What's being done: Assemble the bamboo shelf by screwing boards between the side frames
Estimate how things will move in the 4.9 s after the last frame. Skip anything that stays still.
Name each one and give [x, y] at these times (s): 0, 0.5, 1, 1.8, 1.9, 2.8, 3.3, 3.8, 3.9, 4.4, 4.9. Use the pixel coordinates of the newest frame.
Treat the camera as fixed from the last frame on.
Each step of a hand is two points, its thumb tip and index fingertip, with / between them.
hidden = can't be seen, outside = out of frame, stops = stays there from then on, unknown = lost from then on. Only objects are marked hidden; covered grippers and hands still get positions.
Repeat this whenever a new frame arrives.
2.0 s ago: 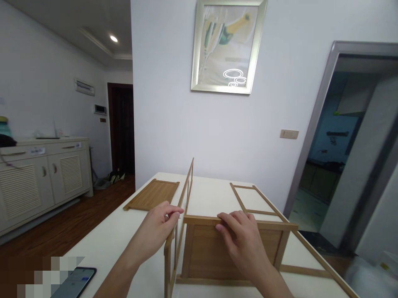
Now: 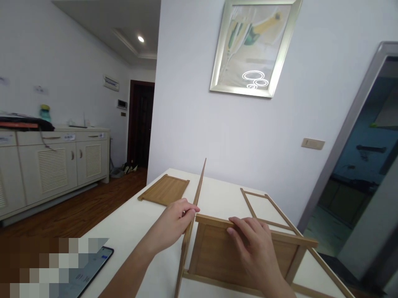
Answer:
bamboo shelf board: [245, 258] [246, 259] [245, 259] [242, 255] [242, 255] [243, 254] [242, 253] [244, 251] stops
metal screw: hidden hidden hidden hidden hidden hidden [188, 220] [188, 214] [183, 212] [190, 216] [190, 215]
left hand: [196, 207]/[202, 213] [197, 207]/[202, 212] [191, 207]/[201, 211] [186, 208]/[198, 202] [185, 208]/[197, 204] [191, 213]/[190, 216] [192, 213]/[193, 214] [192, 215]/[192, 209] [192, 213]/[192, 211] [192, 209]/[190, 218] [191, 216]/[192, 214]

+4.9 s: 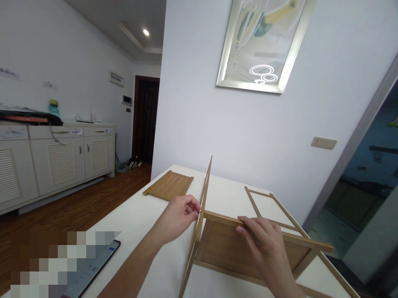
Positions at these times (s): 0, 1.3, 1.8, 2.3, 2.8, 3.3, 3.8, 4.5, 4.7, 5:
left hand: [198, 213]/[200, 211] [198, 204]/[195, 219] [201, 206]/[195, 220] [201, 205]/[195, 220] [198, 211]/[199, 215] [201, 211]/[200, 215] [199, 204]/[194, 211] outside outside outside

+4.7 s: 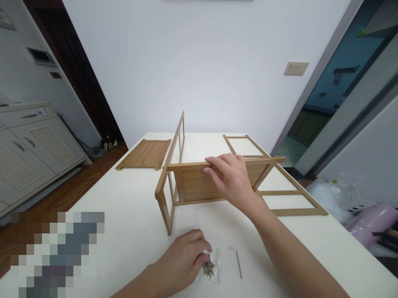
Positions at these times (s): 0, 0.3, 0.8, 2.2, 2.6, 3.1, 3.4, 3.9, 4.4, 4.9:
bamboo side frame: [173, 170] [173, 170] [173, 170] [174, 170] [174, 171] [175, 172] [172, 171] [170, 174] stops
left hand: [203, 251]/[210, 257] [207, 258]/[209, 267] [207, 261]/[210, 261] [170, 232]/[170, 228] [170, 231]/[173, 221] [172, 230]/[171, 232] [170, 231]/[173, 223] [166, 231]/[165, 227] [163, 230]/[166, 218] [153, 216]/[155, 211]
right hand: [208, 167]/[206, 162] [208, 167]/[206, 162] [208, 167]/[205, 161] [213, 169]/[216, 153] [231, 169]/[241, 148] [262, 175]/[272, 165] [251, 188]/[249, 185] [253, 195]/[254, 193] stops

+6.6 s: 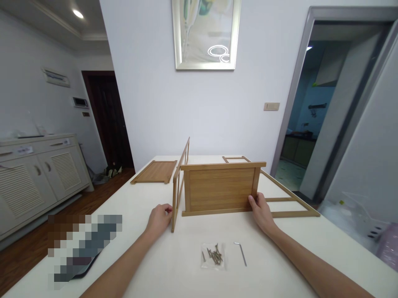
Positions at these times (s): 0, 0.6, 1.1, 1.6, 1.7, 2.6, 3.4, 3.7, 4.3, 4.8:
left hand: [171, 211]/[173, 214] [172, 212]/[175, 214] [171, 213]/[174, 215] [172, 212]/[176, 212] [172, 212]/[176, 211] [171, 212]/[177, 209] stops

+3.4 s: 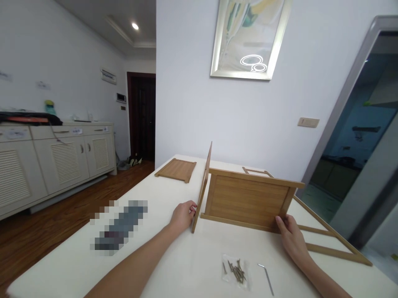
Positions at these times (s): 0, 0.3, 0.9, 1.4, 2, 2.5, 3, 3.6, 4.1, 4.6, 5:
right hand: [276, 215]/[279, 218] [275, 215]/[279, 217] [275, 216]/[279, 219] [276, 216]/[279, 219] [277, 216]/[279, 219] [277, 216]/[279, 218] [277, 216]/[278, 219] [277, 217]/[278, 219] [277, 216]/[279, 219] [276, 216]/[278, 215] [275, 225]/[276, 220]

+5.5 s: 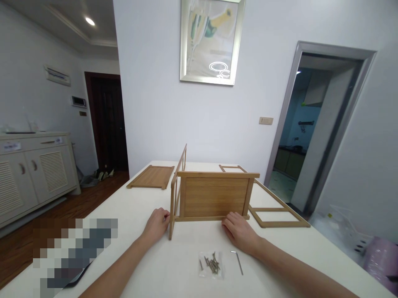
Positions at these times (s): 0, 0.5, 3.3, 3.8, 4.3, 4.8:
right hand: [225, 222]/[225, 228] [186, 254]/[188, 256] [205, 231]/[200, 231] stops

